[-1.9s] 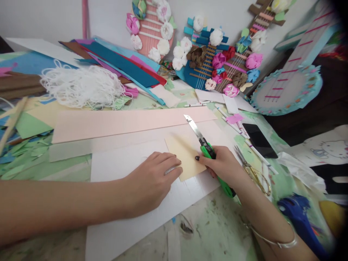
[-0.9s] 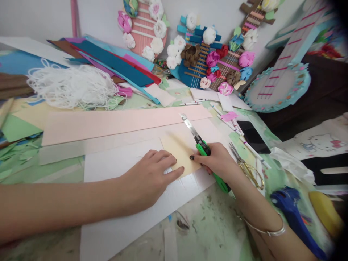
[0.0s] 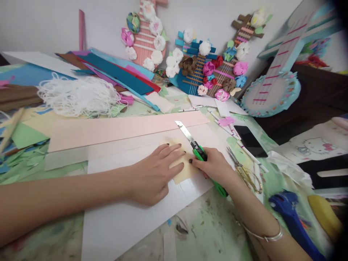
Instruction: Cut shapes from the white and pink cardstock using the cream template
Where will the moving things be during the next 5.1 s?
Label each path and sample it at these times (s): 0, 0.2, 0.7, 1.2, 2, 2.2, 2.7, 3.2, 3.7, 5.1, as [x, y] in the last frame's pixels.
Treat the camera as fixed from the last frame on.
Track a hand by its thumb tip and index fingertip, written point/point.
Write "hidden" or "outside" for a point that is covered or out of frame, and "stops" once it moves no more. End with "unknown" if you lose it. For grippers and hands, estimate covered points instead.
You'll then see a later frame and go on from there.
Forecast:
green and black utility knife: [202, 158] [202, 158] [208, 166] [209, 169] stops
left hand: [164, 183]/[182, 169] [165, 182]/[180, 169] [165, 182]/[183, 169] [166, 179]/[183, 168] [168, 169]/[183, 166] [170, 174]/[186, 165] [172, 178]/[187, 165] stops
right hand: [192, 160]/[197, 163] [191, 151]/[197, 163] [200, 159]/[200, 159] [202, 164]/[199, 161] [203, 166]/[200, 163] [203, 166]/[201, 163] [204, 167]/[201, 162] stops

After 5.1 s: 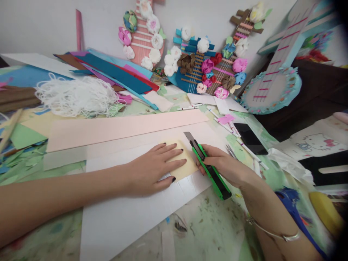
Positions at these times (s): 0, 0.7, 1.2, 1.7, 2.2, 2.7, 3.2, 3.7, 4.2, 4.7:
right hand: [204, 166]/[201, 161] [204, 166]/[201, 161] [204, 165]/[201, 160] [205, 165]/[201, 161] [204, 165]/[201, 160] [204, 166]/[201, 161] [205, 166]/[201, 161] [207, 168]/[202, 162] [208, 170]/[201, 161] [209, 172]/[199, 160]

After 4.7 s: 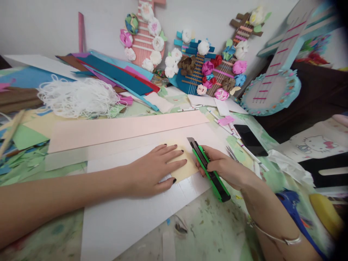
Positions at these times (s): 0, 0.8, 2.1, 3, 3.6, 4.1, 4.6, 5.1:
green and black utility knife: [209, 170] [210, 169] [229, 136] [214, 136] [213, 138] stops
left hand: [172, 179]/[187, 163] [171, 178]/[186, 163] [182, 165]/[184, 155] stops
right hand: [210, 173]/[200, 162] [207, 167]/[200, 157] [201, 132]/[200, 128] [189, 135]/[187, 133] [188, 137]/[185, 134] stops

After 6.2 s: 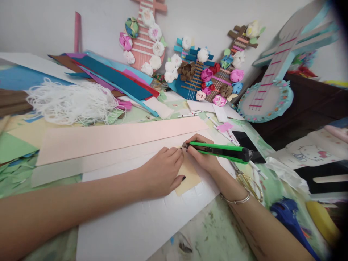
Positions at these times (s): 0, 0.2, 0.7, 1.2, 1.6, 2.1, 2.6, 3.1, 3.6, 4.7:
green and black utility knife: [216, 150] [216, 149] [217, 151] [216, 151] [214, 159] [214, 160] [215, 157] [216, 156] [216, 160] [217, 162]

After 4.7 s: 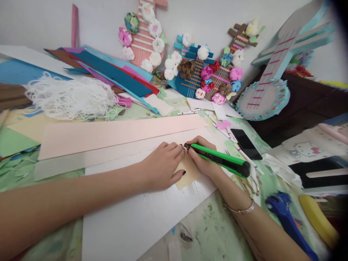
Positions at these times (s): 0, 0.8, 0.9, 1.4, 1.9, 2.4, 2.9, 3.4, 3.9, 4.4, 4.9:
green and black utility knife: [216, 157] [218, 157] [218, 157] [219, 157] [220, 158] [221, 158] [223, 158] [222, 157] [222, 166] [224, 169] [225, 169]
right hand: [190, 149]/[189, 147] [191, 150]/[190, 147] [191, 150]/[190, 147] [192, 151]/[190, 148] [193, 151]/[191, 149] [193, 152]/[192, 150] [194, 153]/[192, 150] [193, 153]/[192, 151] [193, 155]/[192, 152] stops

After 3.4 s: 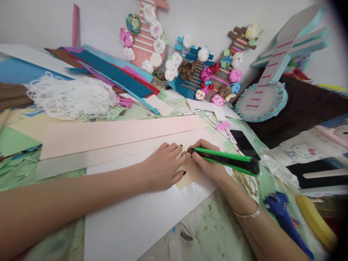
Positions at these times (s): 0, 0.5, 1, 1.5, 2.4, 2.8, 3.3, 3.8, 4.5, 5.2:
green and black utility knife: [222, 158] [222, 167] [224, 169] [224, 170] [226, 170] [226, 170] [227, 170] [228, 171] [230, 171] [231, 172]
right hand: [194, 153]/[192, 152] [194, 156]/[193, 153] [195, 158]/[193, 154] [195, 158]/[193, 155] [196, 160]/[194, 155] [196, 160]/[194, 156] [196, 161]/[195, 157] [196, 160]/[195, 157] stops

